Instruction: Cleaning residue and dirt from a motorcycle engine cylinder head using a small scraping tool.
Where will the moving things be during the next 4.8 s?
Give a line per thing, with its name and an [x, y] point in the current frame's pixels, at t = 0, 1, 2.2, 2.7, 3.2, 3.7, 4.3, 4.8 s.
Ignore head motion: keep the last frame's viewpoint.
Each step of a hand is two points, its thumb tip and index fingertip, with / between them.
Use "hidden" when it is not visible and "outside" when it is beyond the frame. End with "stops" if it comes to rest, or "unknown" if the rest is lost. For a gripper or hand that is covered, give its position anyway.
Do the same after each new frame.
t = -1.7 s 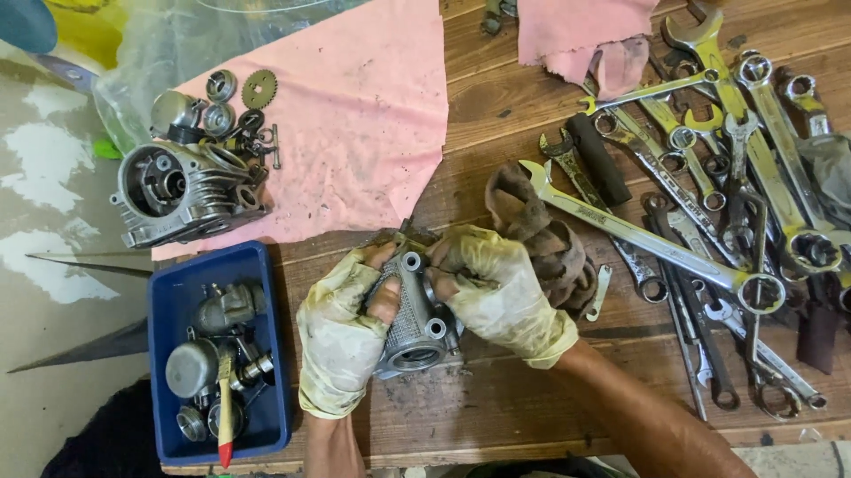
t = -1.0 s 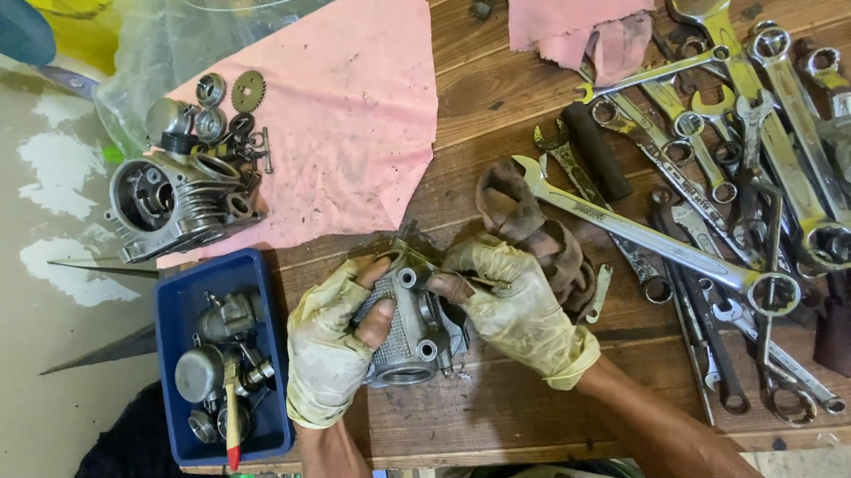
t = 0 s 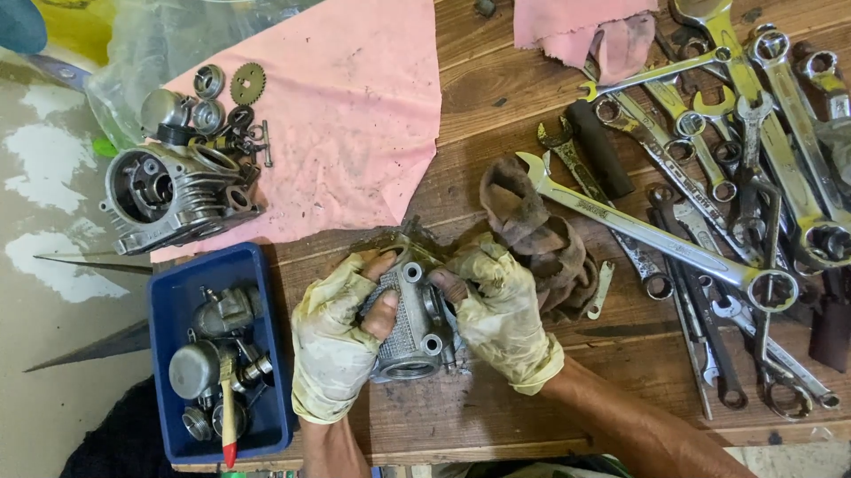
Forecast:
right hand: [439, 273]/[458, 287] [428, 274]/[438, 279] [454, 271]/[466, 268] [447, 277]/[454, 283] [434, 282]/[444, 288] [434, 283]/[448, 293] [431, 288]/[436, 282] [433, 287]/[441, 288]

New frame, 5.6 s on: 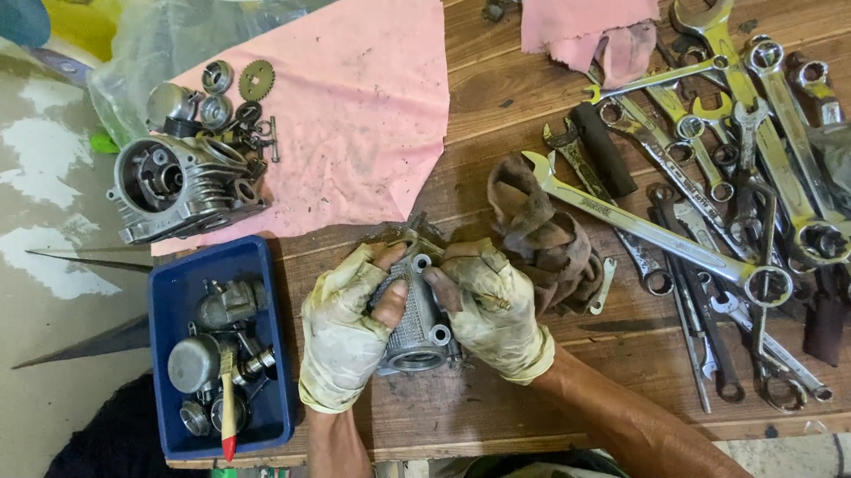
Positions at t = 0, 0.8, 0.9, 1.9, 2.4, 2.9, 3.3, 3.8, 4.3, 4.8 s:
right hand: [434, 272]/[443, 277] [464, 316]/[452, 298] [461, 314]/[455, 302] [462, 306]/[454, 303] [459, 297]/[456, 312] [478, 296]/[481, 293] [466, 299]/[458, 295] [460, 306]/[448, 292] [445, 281]/[441, 274] [442, 271]/[445, 270]

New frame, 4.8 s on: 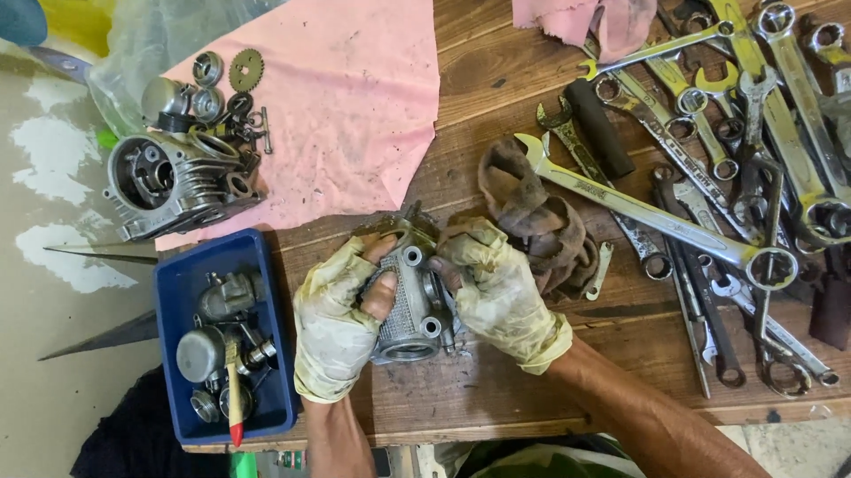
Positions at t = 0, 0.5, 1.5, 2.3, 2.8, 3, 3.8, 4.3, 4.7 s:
right hand: [431, 262]/[435, 261] [436, 247]/[441, 247] [445, 264]/[443, 259] [450, 256]/[452, 256] [455, 236]/[471, 217] [472, 229]/[480, 206] [469, 226]/[469, 241] [474, 219]/[470, 232] [464, 222]/[462, 231]

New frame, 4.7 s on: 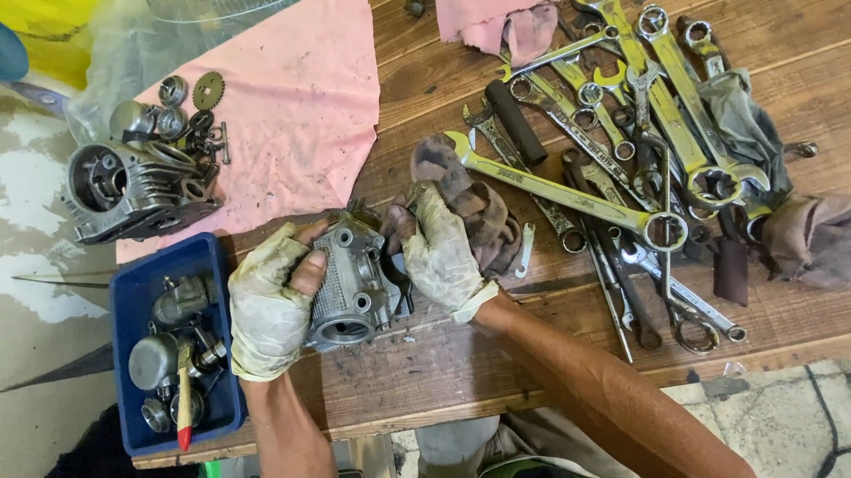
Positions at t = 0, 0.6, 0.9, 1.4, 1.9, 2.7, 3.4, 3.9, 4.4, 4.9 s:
left hand: [322, 250]/[321, 224] [321, 248]/[323, 223] [323, 248]/[323, 223] [316, 247]/[317, 218] [318, 248]/[319, 220] [317, 246]/[322, 219] [310, 265]/[281, 203] [345, 324]/[275, 244] [317, 336]/[275, 242] [293, 293]/[238, 214]
right hand: [392, 203]/[394, 214] [396, 202]/[396, 209] [393, 191]/[396, 191] [382, 191]/[383, 190] [375, 219]/[380, 213] [376, 206]/[379, 209] [379, 216]/[385, 213] [364, 199]/[376, 186] [422, 275]/[421, 262] [389, 299]/[397, 293]

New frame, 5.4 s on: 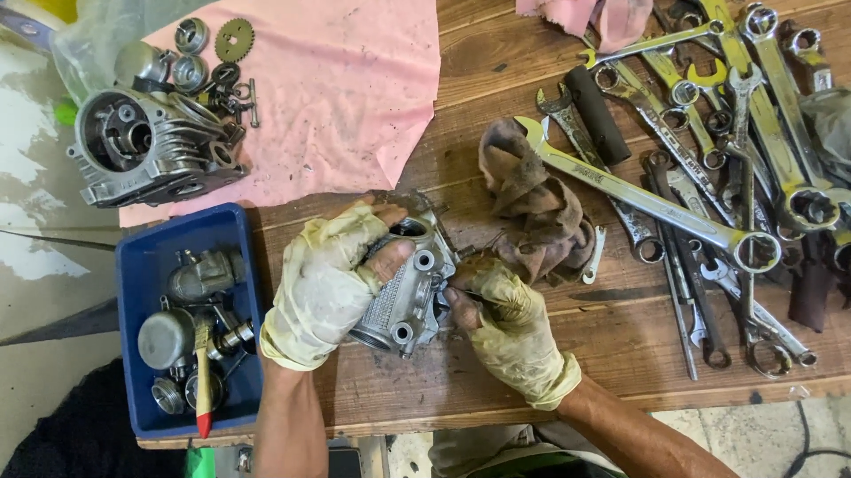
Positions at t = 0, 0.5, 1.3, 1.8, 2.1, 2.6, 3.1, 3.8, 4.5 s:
right hand: [450, 291]/[449, 290] [453, 300]/[450, 298] [455, 298]/[454, 308] [457, 294]/[448, 295] [457, 296]/[447, 297] [460, 305]/[451, 303] [457, 300]/[449, 298] [454, 304]/[448, 298] [459, 287]/[455, 283]

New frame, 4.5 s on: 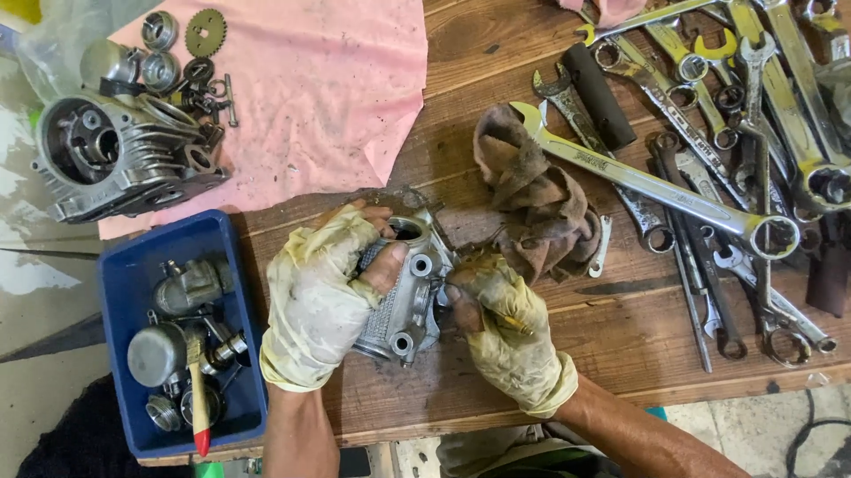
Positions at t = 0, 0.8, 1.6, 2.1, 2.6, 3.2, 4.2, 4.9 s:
right hand: [458, 292]/[454, 288] [449, 287]/[444, 291] [448, 321]/[441, 308] [441, 322]/[428, 317] stops

